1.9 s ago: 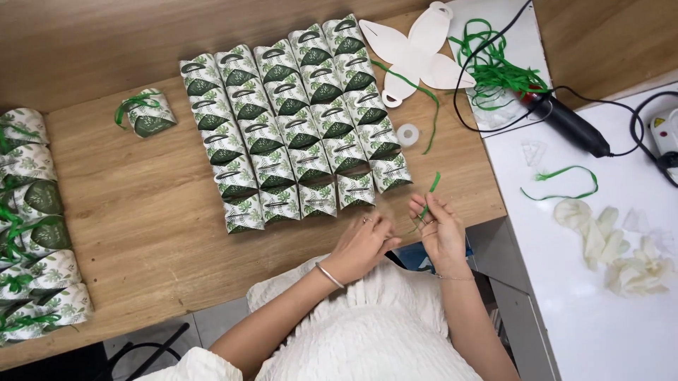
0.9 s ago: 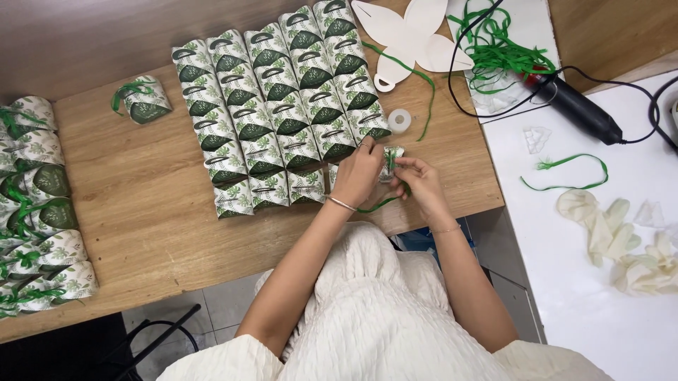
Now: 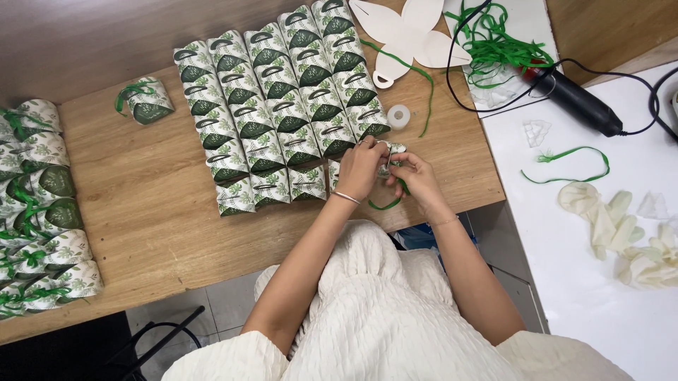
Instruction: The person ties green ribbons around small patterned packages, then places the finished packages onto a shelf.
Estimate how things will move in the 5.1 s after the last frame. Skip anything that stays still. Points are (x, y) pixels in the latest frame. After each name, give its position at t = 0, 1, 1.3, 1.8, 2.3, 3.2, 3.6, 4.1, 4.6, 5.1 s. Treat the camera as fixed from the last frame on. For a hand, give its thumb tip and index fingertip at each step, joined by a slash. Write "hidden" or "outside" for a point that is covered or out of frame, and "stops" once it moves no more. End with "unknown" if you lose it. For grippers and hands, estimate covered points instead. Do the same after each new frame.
green and white patterned package: (390, 159) (387, 163) (388, 168) (387, 170) (383, 168) (385, 160) (382, 164) (386, 160) (383, 166) (393, 176)
green ribbon: (398, 190) (391, 148) (398, 141) (397, 152) (388, 156) (385, 155) (382, 162) (386, 159) (383, 166) (390, 173)
left hand: (384, 158)/(383, 154) (378, 140)/(383, 136) (390, 145)/(392, 141) (397, 159)/(401, 144) (383, 155)/(383, 152) (376, 151)/(377, 155) (334, 144)/(327, 148) (366, 161)/(361, 142) (375, 167)/(368, 169) (387, 168)/(393, 176)
right hand: (392, 167)/(389, 161) (413, 151)/(409, 144) (411, 142)/(407, 135) (402, 160)/(404, 136) (396, 159)/(388, 146) (404, 156)/(403, 158) (446, 178)/(448, 180) (414, 170)/(427, 145) (397, 166)/(404, 170) (406, 160)/(402, 162)

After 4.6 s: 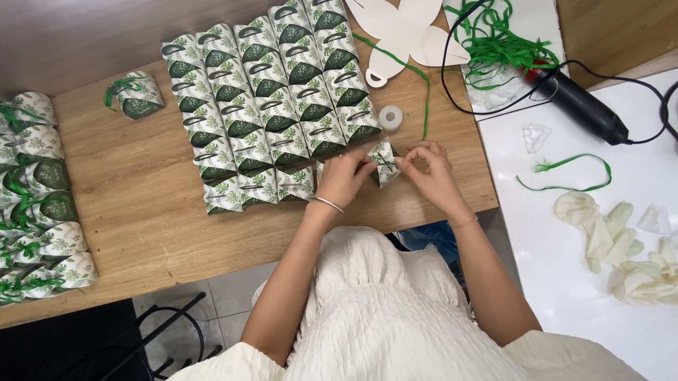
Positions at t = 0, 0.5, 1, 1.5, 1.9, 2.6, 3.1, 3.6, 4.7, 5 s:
green and white patterned package: (383, 163) (394, 174) (394, 173) (397, 178) (398, 176) (397, 178) (396, 177) stops
green ribbon: (383, 163) (391, 171) (398, 165) (399, 162) (400, 162) (398, 164) (400, 163) (399, 164) (395, 168) (393, 169)
left hand: (375, 164)/(368, 166) (387, 165)/(394, 173) (393, 175)/(399, 176) (396, 167)/(395, 163) (400, 170)/(387, 161) (396, 175)/(391, 170) (396, 167)/(397, 160) (392, 165)/(390, 165) (381, 160)/(379, 148) (379, 157)/(367, 154)
right hand: (398, 164)/(405, 167) (408, 157)/(403, 159) (408, 168)/(405, 160) (407, 167)/(407, 158) (409, 165)/(407, 160) (407, 170)/(408, 161) (406, 171)/(409, 162) (411, 166)/(416, 159) (408, 177)/(406, 178) (409, 179)/(409, 181)

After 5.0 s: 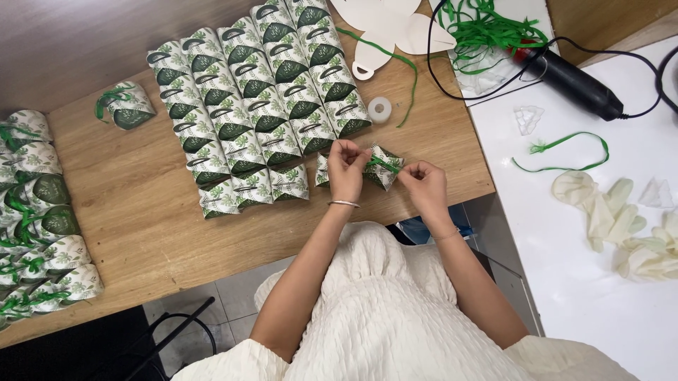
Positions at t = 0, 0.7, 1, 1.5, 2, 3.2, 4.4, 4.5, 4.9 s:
green and white patterned package: (382, 168) (373, 180) (272, 181) (110, 150) (146, 127) (124, 115) stops
green ribbon: (383, 164) (372, 177) (237, 173) (92, 152) (129, 123) (101, 113) stops
green ribbon: hidden hidden hidden hidden hidden hidden (385, 188) (366, 192) (355, 205)
left hand: (369, 151)/(358, 149) (371, 178)/(368, 167) (253, 174)/(247, 161) (103, 151)/(96, 144) (169, 139)/(117, 110) (215, 201)/(204, 192) (369, 189)/(366, 188) (342, 187)/(340, 186) (336, 228)/(333, 222)
right hand: (401, 173)/(401, 175) (408, 188)/(406, 185) (405, 181)/(405, 177) (368, 207)/(370, 201) (384, 246)/(389, 241) (510, 50)/(516, 46) (417, 198)/(410, 189) (426, 209)/(420, 205) (389, 194)/(378, 183)

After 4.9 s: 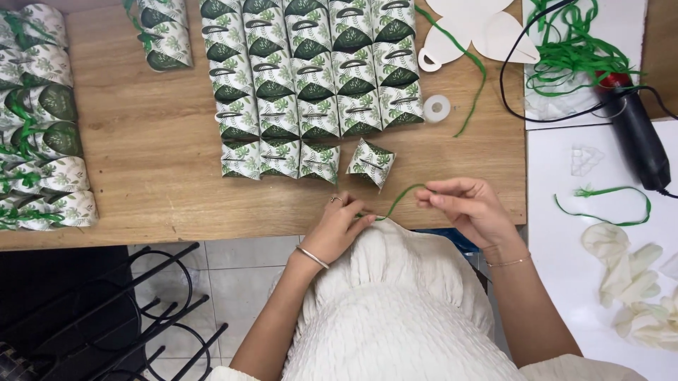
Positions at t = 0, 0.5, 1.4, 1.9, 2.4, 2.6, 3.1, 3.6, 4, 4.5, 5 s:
green and white patterned package: (371, 163) (370, 170) (381, 170) (379, 169) (382, 172) (380, 172) (381, 173) (381, 176) (378, 175) (378, 178) (377, 181)
green ribbon: (396, 201) (397, 195) (382, 200) (380, 194) (381, 184) (384, 180) (386, 185) (384, 180) (381, 173) (390, 154) (386, 160)
left hand: (372, 219)/(368, 211) (366, 174)/(365, 165) (374, 183)/(376, 170) (375, 182)/(375, 167) (369, 177)/(367, 177) (358, 171)/(357, 171) (368, 174)/(359, 175) (322, 159)/(329, 171) (355, 164)/(361, 156) (374, 162)/(373, 158) (381, 168)/(383, 160)
right hand: (438, 199)/(427, 185) (441, 175)/(438, 170) (389, 169)/(390, 170) (386, 176)/(386, 172) (391, 185)/(390, 173) (401, 190)/(401, 180) (397, 193)/(398, 184) (428, 188)/(422, 183) (418, 170)/(404, 157) (403, 156)/(397, 154) (396, 167)/(390, 162)

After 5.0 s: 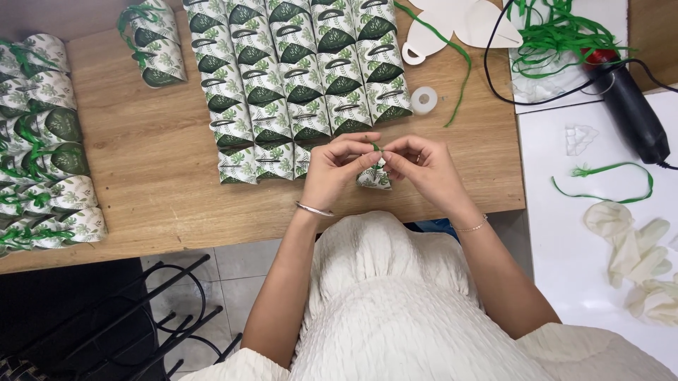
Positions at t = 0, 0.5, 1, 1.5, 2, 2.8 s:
green and white patterned package: (374, 174) (373, 173) (374, 172) (374, 170) (378, 172) (390, 166)
green ribbon: (378, 150) (365, 150) (372, 152) (376, 158) (378, 174) (385, 170)
left hand: (373, 157)/(375, 150) (367, 158)/(355, 140) (373, 154)/(362, 140) (353, 157)/(340, 148) (308, 165)/(299, 165) (374, 176)/(369, 166)
right hand: (388, 156)/(383, 152) (386, 165)/(368, 148) (385, 160)/(387, 151) (407, 165)/(407, 165) (447, 188)/(451, 190) (398, 176)/(406, 169)

